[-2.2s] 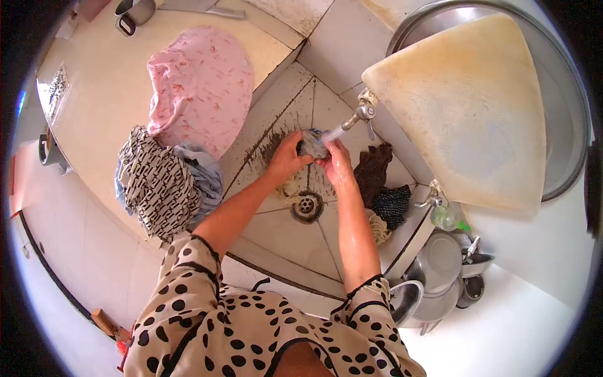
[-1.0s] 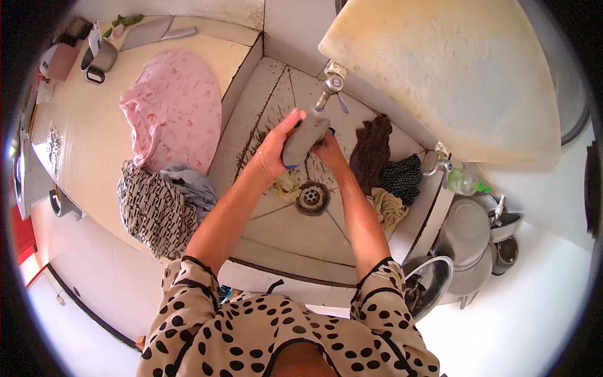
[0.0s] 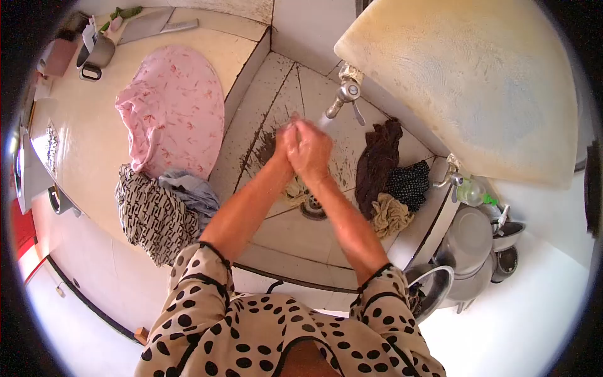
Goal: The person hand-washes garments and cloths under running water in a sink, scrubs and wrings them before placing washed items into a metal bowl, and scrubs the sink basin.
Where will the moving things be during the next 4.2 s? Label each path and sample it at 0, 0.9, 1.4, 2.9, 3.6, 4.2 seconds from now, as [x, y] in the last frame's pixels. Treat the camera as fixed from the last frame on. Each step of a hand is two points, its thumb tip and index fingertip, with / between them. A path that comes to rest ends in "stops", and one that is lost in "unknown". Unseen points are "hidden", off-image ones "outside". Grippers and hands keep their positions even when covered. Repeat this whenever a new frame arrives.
blue and grey garment: [321, 152] [316, 154] [315, 150] [316, 145] [317, 170] [319, 154]
left hand: [299, 124]/[309, 126] [318, 127]/[315, 117] [302, 149]/[301, 133] [300, 134]/[303, 116] [314, 136]/[322, 138] [319, 120]/[319, 117]
right hand: [298, 124]/[304, 128] [312, 162]/[309, 144] [340, 146]/[334, 143] [339, 134]/[338, 123] [308, 125]/[312, 117] [317, 141]/[321, 132]

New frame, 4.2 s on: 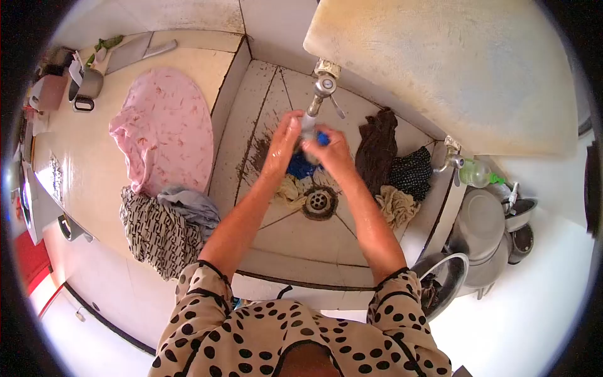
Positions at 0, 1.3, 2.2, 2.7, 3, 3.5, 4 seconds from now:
blue and grey garment: [306, 154] [303, 158] [298, 162] [413, 193] [443, 280] [432, 286] [432, 286]
pale yellow garment: [292, 191] [292, 191] [292, 191] [293, 201] [299, 165] [304, 157] [288, 161]
left hand: [301, 120]/[304, 117] [312, 127]/[301, 119] [313, 117]/[301, 123] [294, 188]/[289, 168] [290, 150]/[286, 145] [289, 160]/[280, 152] [268, 166]/[262, 154]
right hand: [303, 141]/[307, 131] [314, 143]/[298, 136] [284, 153]/[293, 143] [393, 212]/[407, 192] [431, 296]/[454, 276] [344, 177]/[350, 162] [325, 143]/[325, 136]

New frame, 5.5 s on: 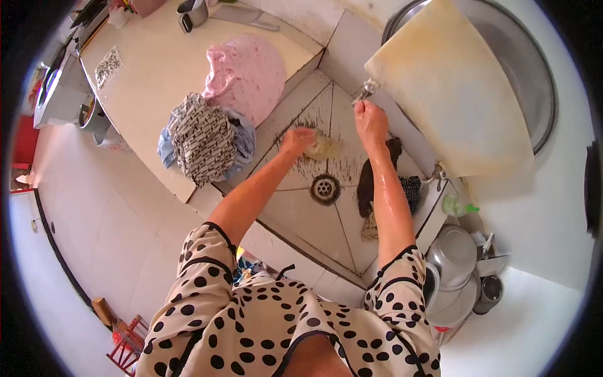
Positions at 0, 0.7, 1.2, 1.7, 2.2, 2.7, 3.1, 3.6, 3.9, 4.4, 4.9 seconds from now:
pale yellow garment: [321, 148] [342, 125] [335, 124] [326, 112] [310, 127] [336, 130] [335, 120] [352, 123] [358, 141] [347, 124] [321, 130]
metal tap lever handle: [363, 100] [368, 85] [370, 93] stops
left hand: [311, 139]/[311, 136] [362, 105]/[375, 93] [332, 97]/[323, 88] [325, 104]/[333, 113] [323, 111]/[328, 113] [334, 113]/[343, 114] [327, 115]/[331, 116] [336, 127]/[335, 118] [335, 117]/[334, 112] [327, 104]/[322, 101] [297, 125]/[291, 120]
right hand: [356, 106]/[360, 113] [351, 109]/[347, 114] [347, 109]/[344, 110] [327, 108]/[331, 114] [303, 126]/[309, 123] [339, 110]/[338, 112] [346, 109]/[347, 112] [366, 111]/[356, 115] [374, 119]/[365, 123] [377, 113]/[376, 114] [339, 137]/[340, 134]

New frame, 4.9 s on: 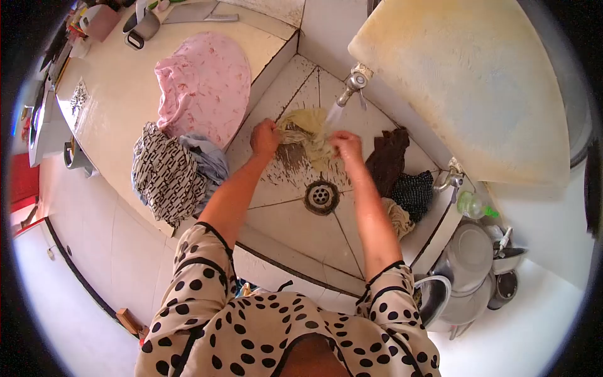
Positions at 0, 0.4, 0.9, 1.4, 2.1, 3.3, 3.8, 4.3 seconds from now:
pale yellow garment: [306, 135] [318, 136] [315, 135] [308, 135] [306, 154] hidden hidden [314, 144]
left hand: [279, 129]/[272, 124] [289, 149]/[285, 137] [315, 157]/[305, 130] [318, 160]/[305, 130] [315, 159]/[303, 130] [316, 159]/[304, 132] [314, 162]/[302, 135] [313, 153]/[300, 134]
right hand: [330, 139]/[331, 135] [337, 139]/[346, 125] [324, 120]/[326, 112] [303, 121]/[309, 113] [306, 136]/[308, 131] [302, 146]/[308, 136] [300, 145]/[306, 140] [315, 125]/[319, 115]

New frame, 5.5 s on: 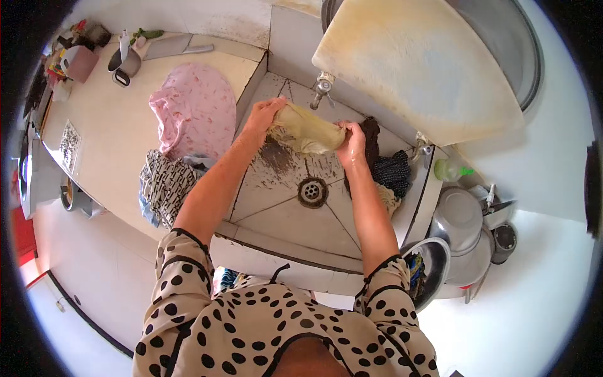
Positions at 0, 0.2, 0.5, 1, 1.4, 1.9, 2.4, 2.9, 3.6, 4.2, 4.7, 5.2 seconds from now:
pale yellow garment: [307, 131] [299, 135] [303, 134] [305, 138] [314, 133] [303, 130] [302, 141] [302, 138] [301, 135] [303, 147] [287, 144] [290, 129]
left hand: [285, 97]/[290, 105] [304, 104]/[308, 108] [300, 120]/[302, 117] [307, 117]/[302, 122] [296, 130]/[295, 125] [275, 111]/[286, 115] [290, 113]/[301, 117] [300, 123]/[304, 125] [288, 111]/[291, 119] [280, 149]/[275, 150] [276, 138]/[282, 143] [290, 129]/[297, 131]
right hand: [347, 122]/[340, 122] [310, 132]/[308, 130] [322, 127]/[321, 128] [316, 126]/[316, 124] [332, 113]/[327, 115] [332, 115]/[333, 119] [283, 123]/[286, 123] [285, 119]/[290, 126] [321, 126]/[324, 128] [330, 150]/[334, 143] [290, 154]/[295, 147] [286, 130]/[288, 127]

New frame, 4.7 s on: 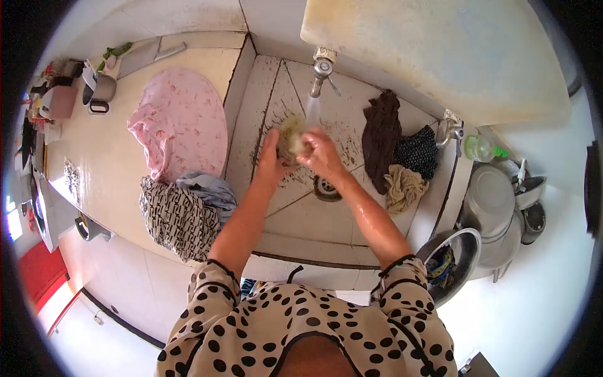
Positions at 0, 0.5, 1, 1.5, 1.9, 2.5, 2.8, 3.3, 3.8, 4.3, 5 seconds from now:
pale yellow garment: [291, 140] [291, 122] [301, 127] [301, 130] [300, 133] [300, 136] [298, 130] [286, 125] [278, 119] [294, 109] [325, 136]
left hand: [277, 134]/[286, 137] [293, 122]/[301, 121] [304, 145]/[289, 116] [305, 142]/[290, 117] [304, 144]/[290, 118] [306, 142]/[294, 120] [299, 114]/[295, 106] [278, 106]/[273, 103] [273, 110]/[267, 99] [292, 111]/[283, 103] [291, 130]/[298, 129]
right hand: [296, 155]/[301, 144] [286, 126]/[289, 121] [305, 121]/[309, 105] [295, 130]/[295, 121] [294, 127]/[294, 119] [312, 117]/[314, 112] [309, 110]/[306, 112] [337, 133]/[334, 128] [303, 136]/[297, 136] [304, 137]/[300, 128] [347, 118]/[332, 116]

